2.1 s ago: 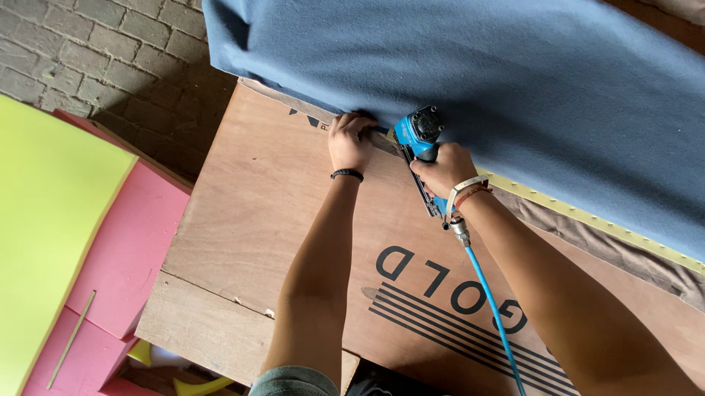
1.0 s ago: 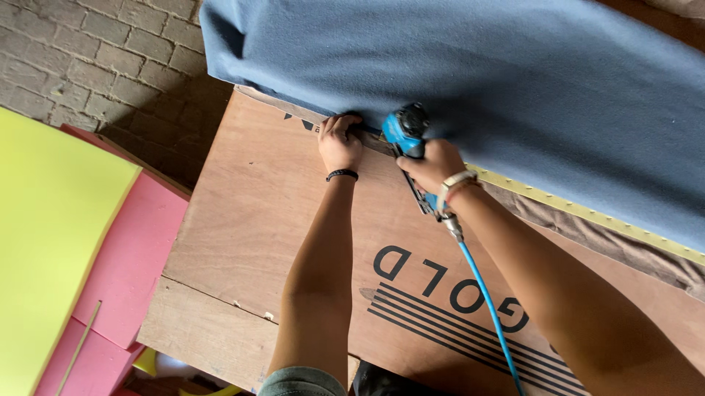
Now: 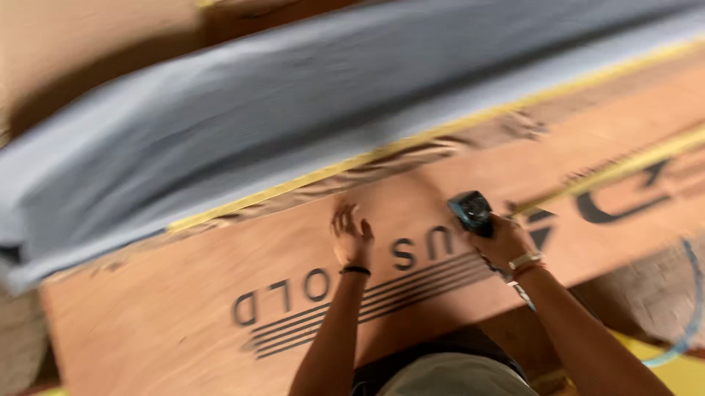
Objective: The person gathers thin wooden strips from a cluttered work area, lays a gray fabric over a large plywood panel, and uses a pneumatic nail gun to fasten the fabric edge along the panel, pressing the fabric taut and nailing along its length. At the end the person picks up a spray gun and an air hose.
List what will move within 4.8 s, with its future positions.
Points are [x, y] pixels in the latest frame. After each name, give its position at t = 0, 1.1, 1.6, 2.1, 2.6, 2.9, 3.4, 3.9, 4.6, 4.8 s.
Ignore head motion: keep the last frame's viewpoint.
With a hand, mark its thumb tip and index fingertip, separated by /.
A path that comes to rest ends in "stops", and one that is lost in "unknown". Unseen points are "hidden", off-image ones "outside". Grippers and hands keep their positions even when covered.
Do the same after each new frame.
blue pneumatic staple gun: [478, 222] [429, 227] [270, 350] [220, 334] [190, 344] [212, 342] [219, 367] outside stops
thin yellowish tack strip: [611, 173] [379, 200] [208, 356] [152, 351] [153, 308] [146, 296] [136, 282] [138, 282] [109, 284] [115, 282]
blue air hose: [696, 308] [521, 302] outside outside outside outside outside outside stops
left hand: [362, 220]/[354, 205] [272, 314]/[269, 309] outside outside outside [100, 349]/[108, 332] [118, 298]/[130, 294] [142, 287]/[133, 275] [78, 301]/[75, 291] [98, 296]/[103, 278]
right hand: [467, 235]/[478, 232] [414, 228]/[426, 232] [281, 319]/[290, 319] [243, 305]/[251, 305] [221, 320]/[229, 320] [241, 337]/[256, 313] [237, 360]/[246, 334] [169, 361]/[174, 350] [177, 268]/[210, 252] [166, 266]/[198, 249]

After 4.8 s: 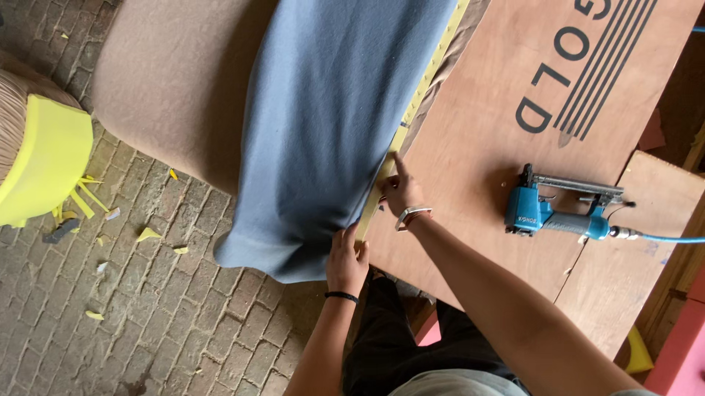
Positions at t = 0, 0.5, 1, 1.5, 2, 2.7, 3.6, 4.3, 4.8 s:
blue pneumatic staple gun: [556, 210] [556, 210] [556, 210] [556, 210] [535, 202] [418, 119] [401, 144] [380, 176] [359, 201]
thin yellowish tack strip: [363, 225] [365, 212] [392, 152] [392, 150] [394, 150] [346, 247] [338, 255] [324, 271] [317, 278]
blue air hose: [674, 239] [674, 239] [674, 239] [674, 239] outside [673, 153] [669, 160] [650, 203] [621, 234]
left hand: [364, 242]/[356, 223] [363, 230]/[361, 210] [393, 172]/[390, 152] [394, 154]/[391, 138] [396, 153]/[395, 139] [398, 145]/[395, 133] [383, 174]/[376, 165] [362, 204]/[358, 194] [354, 215]/[349, 207]
right hand: [386, 185]/[395, 151] [400, 149]/[397, 132] [405, 150]/[403, 129] [471, 174]/[463, 167] [519, 225]/[532, 185] [426, 137]/[435, 140] [411, 160]/[420, 158] [394, 189]/[403, 182] [380, 210]/[388, 205]

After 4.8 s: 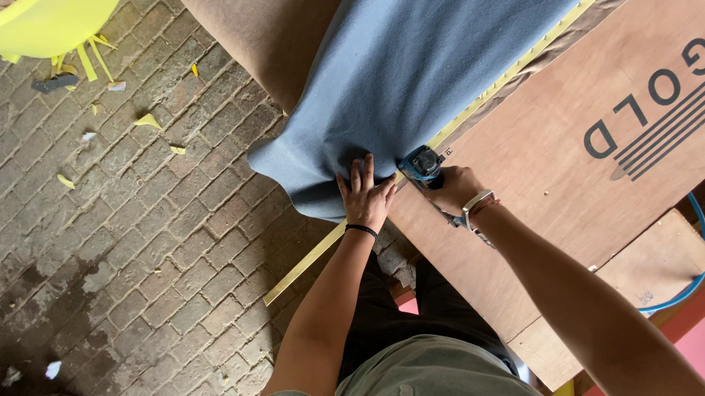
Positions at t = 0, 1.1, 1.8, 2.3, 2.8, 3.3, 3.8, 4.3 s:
blue pneumatic staple gun: [427, 175] [402, 195] [424, 202] [401, 200] [399, 193] [415, 180] [407, 175] [397, 171]
thin yellowish tack strip: [336, 233] [306, 255] [294, 234] [298, 251] [300, 256] [305, 252] [308, 250] [310, 244]
blue air hose: [681, 295] [622, 329] [614, 354] [632, 353] [622, 340] [582, 212] [565, 192] [527, 136]
left hand: [395, 187]/[393, 177] [361, 214]/[365, 202] [358, 200]/[360, 205] [357, 213]/[360, 206] [354, 217]/[358, 206] [350, 214]/[358, 203] [349, 212]/[358, 202] [344, 210]/[353, 200]
right hand: [428, 191]/[435, 190] [403, 215]/[408, 210] [423, 215]/[430, 220] [406, 215]/[409, 205] [408, 209]/[412, 196] [432, 194]/[437, 184] [427, 183]/[428, 174] [418, 169]/[405, 161]

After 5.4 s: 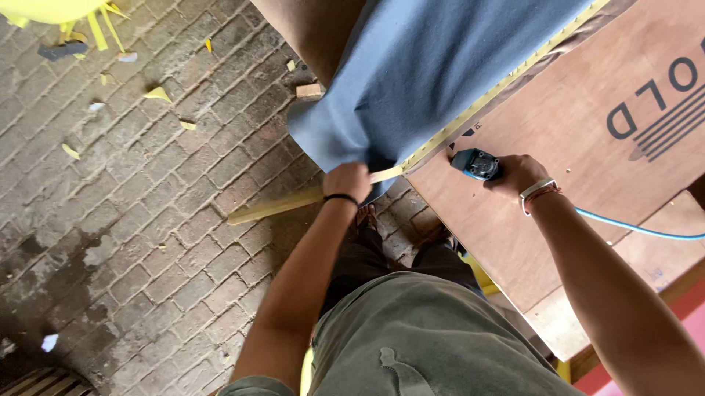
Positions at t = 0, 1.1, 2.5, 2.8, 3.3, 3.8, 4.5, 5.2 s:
blue pneumatic staple gun: [483, 167] [537, 177] [601, 242] [628, 263] [650, 265] [644, 274] stops
thin yellowish tack strip: [308, 196] [347, 70] outside stops
taupe fabric sheet with blue-gray backing: [441, 61] [441, 61] [625, 135] [586, 114] [589, 128] [608, 100] [618, 114] [586, 116]
blue air hose: [641, 230] outside outside outside outside outside stops
left hand: [380, 175]/[369, 183] [373, 89]/[354, 82] [564, 242]/[551, 235] [536, 242]/[536, 238] [524, 241]/[518, 208] [562, 288]/[539, 287] [527, 99]/[526, 61] [639, 208]/[660, 179]
right hand: [488, 186]/[488, 171] [518, 190]/[527, 190] [571, 247]/[583, 247] [600, 279]/[633, 264] [608, 266]/[640, 250] [687, 134]/[675, 153] [674, 166]/[692, 175] [642, 197]/[661, 178]

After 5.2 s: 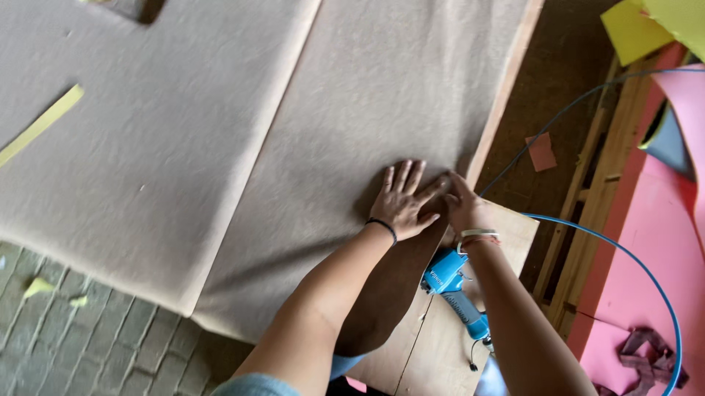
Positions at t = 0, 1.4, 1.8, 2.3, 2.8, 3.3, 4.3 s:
taupe fabric sheet with blue-gray backing: [369, 143] [354, 243] [356, 248] [354, 251] [350, 254] [346, 264] [364, 186]
left hand: [437, 215]/[441, 179] [267, 283]/[263, 277] [269, 267]/[272, 265] [269, 272]/[266, 273] [262, 281]/[260, 279] [253, 309]/[256, 303] [384, 342]/[373, 308]
right hand: [449, 194]/[454, 170] [316, 334]/[311, 301] [327, 340]/[322, 301] [336, 341]/[332, 303] [339, 340]/[340, 302] [361, 350]/[374, 319] [366, 375]/[372, 364]

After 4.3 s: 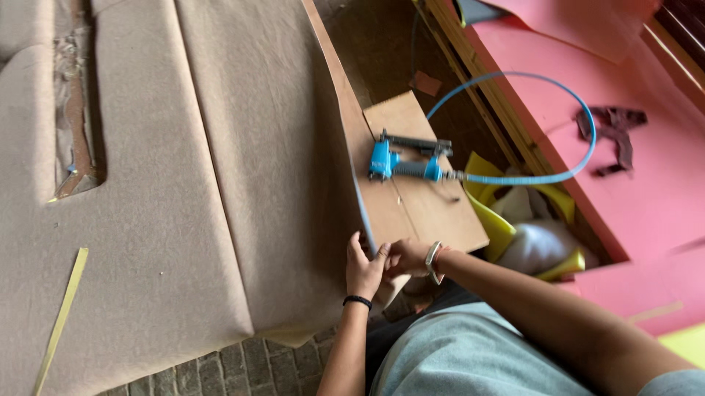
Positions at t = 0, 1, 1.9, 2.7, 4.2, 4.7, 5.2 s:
blue pneumatic staple gun: [405, 160] [372, 159] outside outside outside outside hidden
taupe fabric sheet with blue-gray backing: [275, 154] [261, 143] [239, 151] [216, 28] outside stops
blue air hose: [589, 137] [510, 79] [447, 29] outside outside outside outside
left hand: [383, 247]/[358, 233] [336, 240]/[334, 237] [351, 213]/[343, 225] outside outside outside outside
right hand: [388, 276]/[390, 269] [401, 186]/[378, 157] [387, 9]/[389, 11] outside outside outside outside

